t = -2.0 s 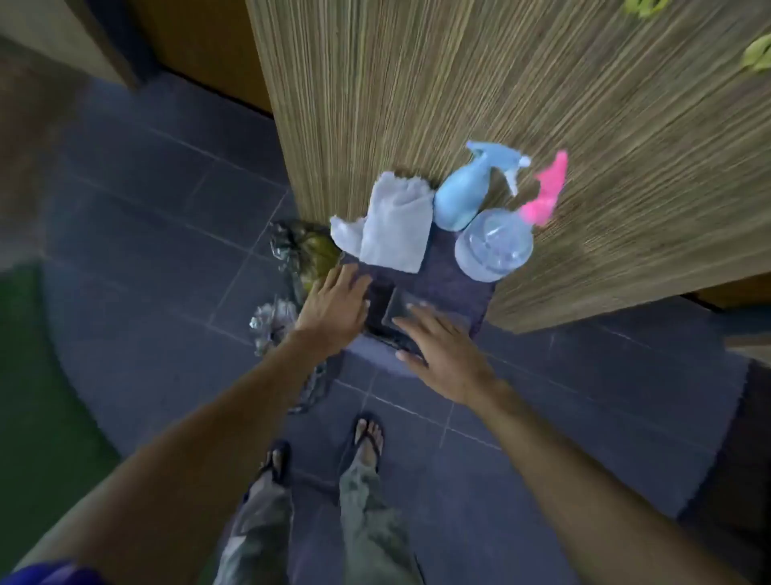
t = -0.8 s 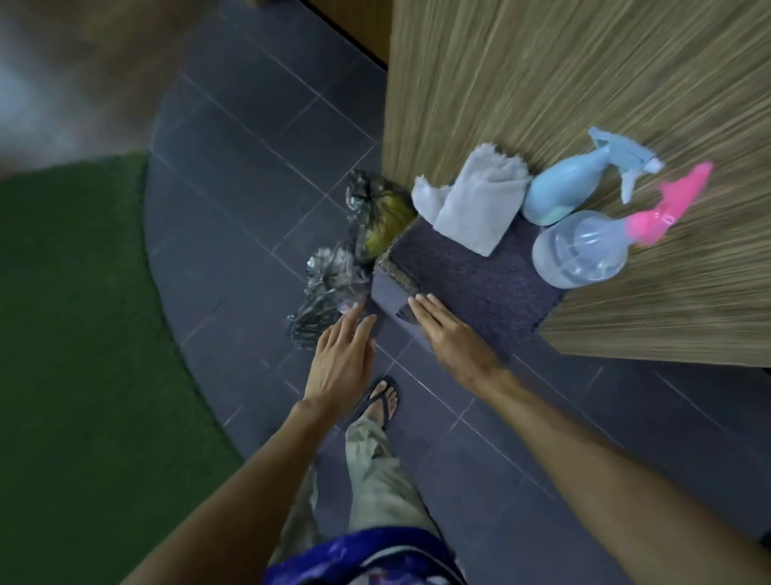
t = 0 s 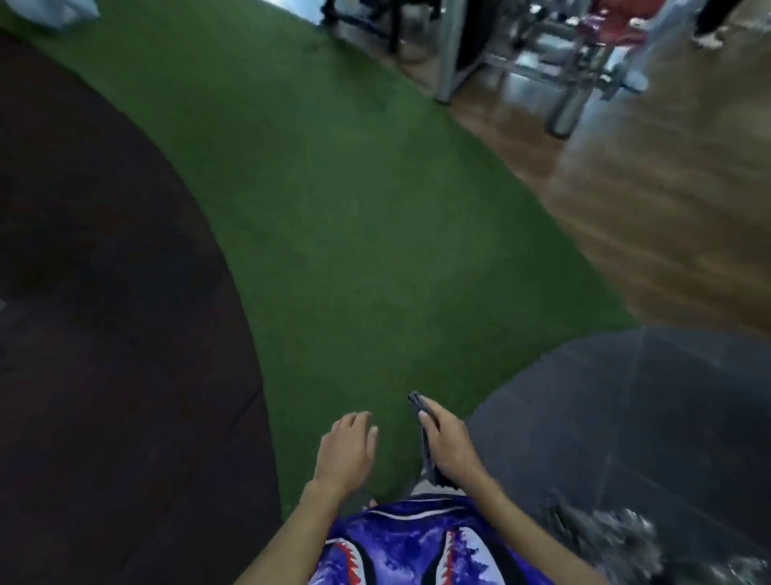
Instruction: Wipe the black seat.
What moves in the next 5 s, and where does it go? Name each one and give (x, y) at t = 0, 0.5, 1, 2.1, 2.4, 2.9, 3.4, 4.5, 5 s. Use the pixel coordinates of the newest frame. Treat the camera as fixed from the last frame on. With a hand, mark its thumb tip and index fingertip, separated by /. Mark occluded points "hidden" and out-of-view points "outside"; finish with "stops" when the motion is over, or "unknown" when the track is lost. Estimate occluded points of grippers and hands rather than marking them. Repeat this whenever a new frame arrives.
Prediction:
folded grey rag: (425, 437) (274, 261) (150, 158) outside outside outside outside outside outside
left hand: (374, 424)/(369, 412) (235, 270)/(234, 275) (112, 171)/(118, 180) outside outside outside outside outside outside
right hand: (420, 414)/(413, 399) (263, 253)/(260, 255) (137, 152)/(137, 161) outside outside outside outside outside outside

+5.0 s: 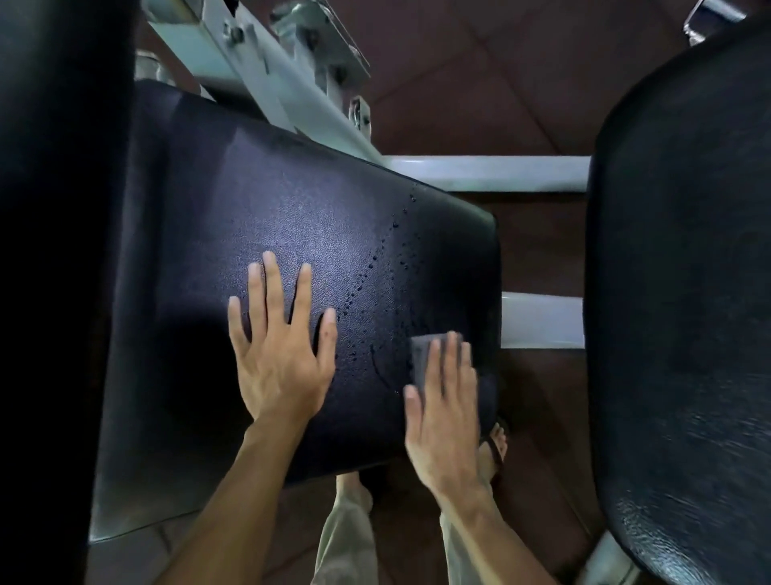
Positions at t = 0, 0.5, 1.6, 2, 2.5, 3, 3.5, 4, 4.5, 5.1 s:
folded grey rag: (434, 368) (400, 352) (373, 302) (471, 263) (481, 317) (375, 342) (377, 336) (364, 362) (360, 363) (374, 352)
left hand: (322, 316)/(295, 271) (322, 312)/(298, 266) (316, 311)/(297, 266) (319, 311)/(297, 267) (319, 310)/(297, 266) (319, 310)/(298, 265) (396, 326)/(389, 275) (400, 372)/(377, 324) (391, 374)/(375, 327) (402, 363)/(393, 315)
right hand: (410, 385)/(439, 342) (389, 375)/(403, 329) (361, 311)/(375, 268) (457, 268)/(479, 246) (468, 326)/(491, 298) (394, 331)/(406, 288) (439, 337)/(452, 300) stops

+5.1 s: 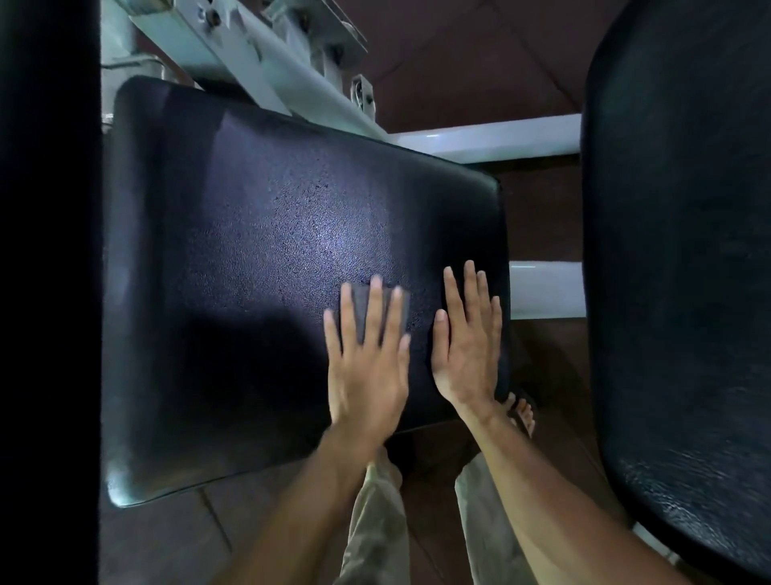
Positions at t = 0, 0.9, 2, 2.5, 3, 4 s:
folded grey rag: (376, 326) (313, 215) (352, 173) (415, 333) (446, 334) (431, 225)
left hand: (404, 335)/(393, 288) (340, 219)/(316, 173) (378, 172)/(362, 131) (435, 319)/(426, 274) (344, 282)/(319, 240) (343, 280)/(321, 236)
right hand: (445, 310)/(456, 271) (445, 310)/(454, 270) (445, 310)/(454, 271) (491, 316)/(494, 284) (421, 345)/(447, 304) (406, 230)/(438, 195)

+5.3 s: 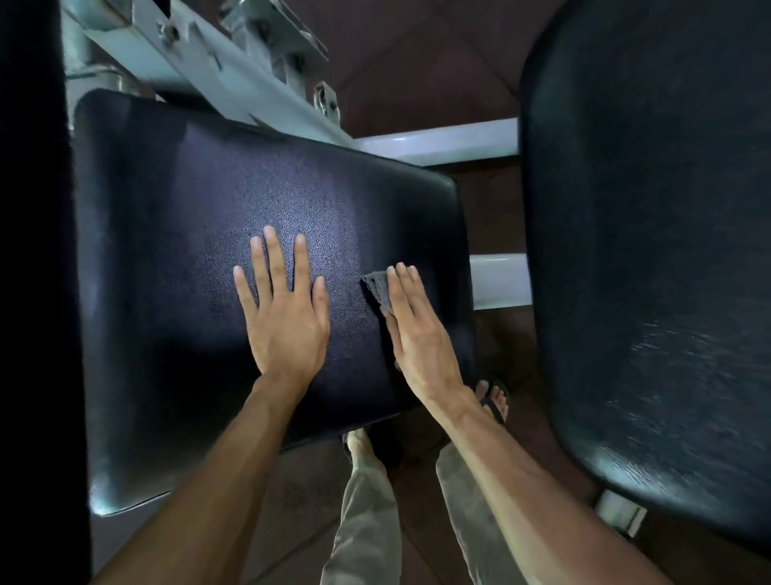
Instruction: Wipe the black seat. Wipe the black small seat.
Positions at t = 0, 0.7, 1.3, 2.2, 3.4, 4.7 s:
folded grey rag: (385, 304) outside outside outside outside outside
left hand: (313, 279)/(290, 240) outside outside outside outside outside
right hand: (389, 314)/(394, 273) outside outside outside outside outside

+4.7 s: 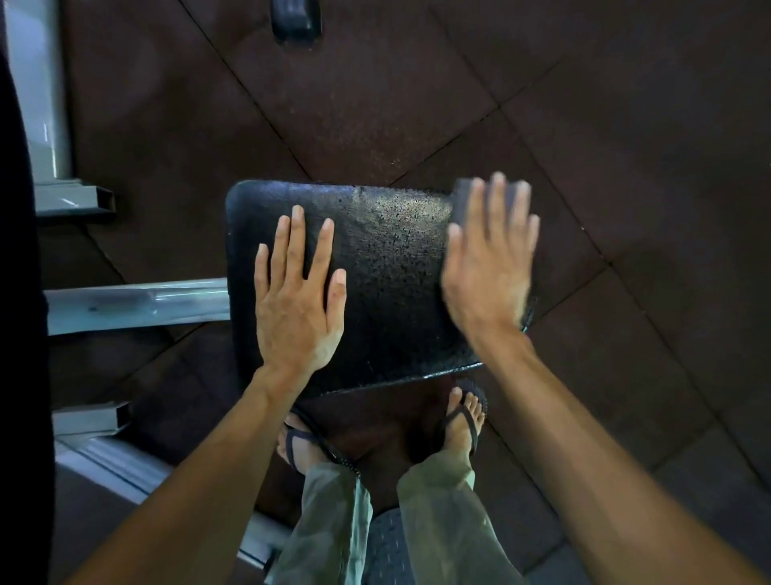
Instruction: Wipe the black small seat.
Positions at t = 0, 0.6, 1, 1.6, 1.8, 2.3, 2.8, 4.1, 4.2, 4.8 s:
folded grey rag: (484, 217) (420, 232) (403, 295) (376, 301) (290, 242) (308, 250) (329, 238) (452, 285) (450, 280) (424, 276)
left hand: (333, 270)/(319, 224) (331, 268)/(319, 224) (423, 285)/(391, 229) (409, 323)/(407, 274) (308, 219)/(294, 174) (326, 230)/(310, 182) (355, 215)/(343, 169) (378, 282)/(359, 238) stops
right hand: (460, 228)/(489, 185) (398, 243)/(421, 196) (473, 270)/(488, 229) (474, 272)/(489, 228) (470, 272)/(489, 228) (466, 273)/(489, 229) (467, 274)/(488, 228) (437, 285)/(455, 237) (411, 291)/(437, 242) (404, 293)/(409, 242)

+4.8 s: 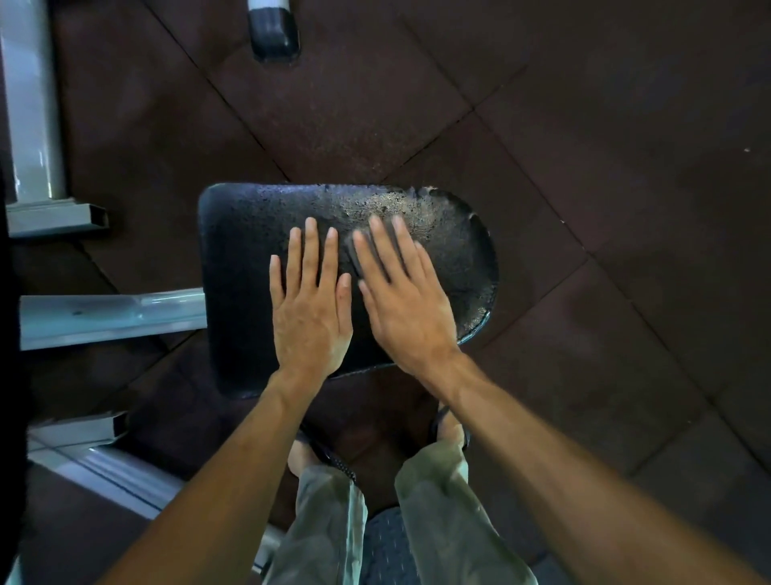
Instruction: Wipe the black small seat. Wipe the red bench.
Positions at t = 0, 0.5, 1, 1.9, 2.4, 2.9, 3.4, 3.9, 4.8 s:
folded grey rag: (385, 265) (398, 268) (424, 277) outside outside outside outside outside outside
left hand: (339, 276)/(322, 233) (338, 277)/(323, 234) (340, 285)/(326, 246) outside outside outside outside outside outside
right hand: (368, 282)/(370, 234) (379, 284)/(387, 236) (429, 290)/(433, 238) outside outside outside outside outside outside

